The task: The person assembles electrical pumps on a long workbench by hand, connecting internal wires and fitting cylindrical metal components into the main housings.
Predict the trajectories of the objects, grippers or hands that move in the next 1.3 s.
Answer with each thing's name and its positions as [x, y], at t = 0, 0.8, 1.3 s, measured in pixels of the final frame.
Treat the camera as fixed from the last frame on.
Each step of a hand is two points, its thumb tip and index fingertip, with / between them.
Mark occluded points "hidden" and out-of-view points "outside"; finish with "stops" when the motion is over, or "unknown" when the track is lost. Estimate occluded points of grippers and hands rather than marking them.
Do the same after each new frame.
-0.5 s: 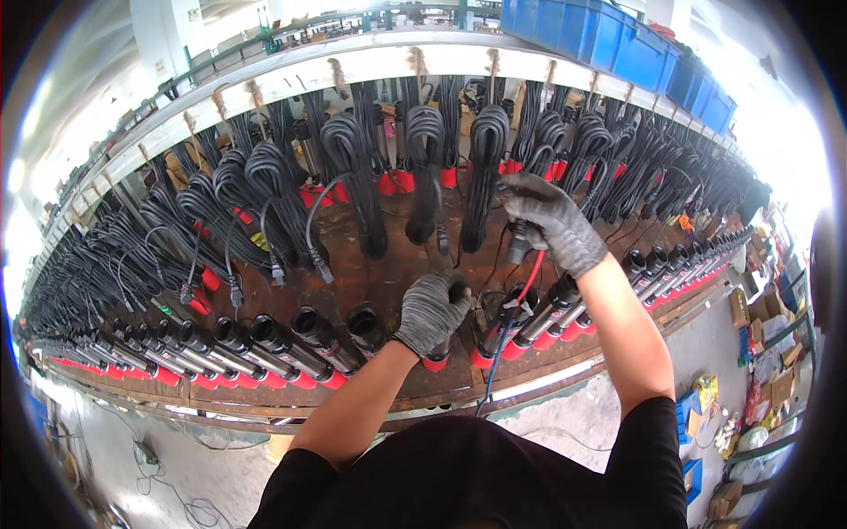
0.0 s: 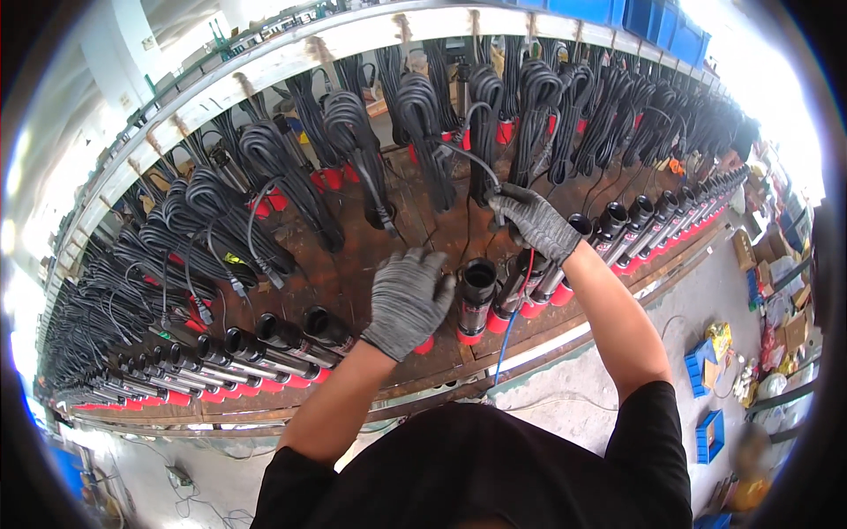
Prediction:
left hand: [447, 278]/[440, 257] [494, 264]/[492, 259] [487, 260]/[487, 254]
right hand: [490, 206]/[489, 207] [508, 197]/[496, 183] [496, 214]/[488, 201]

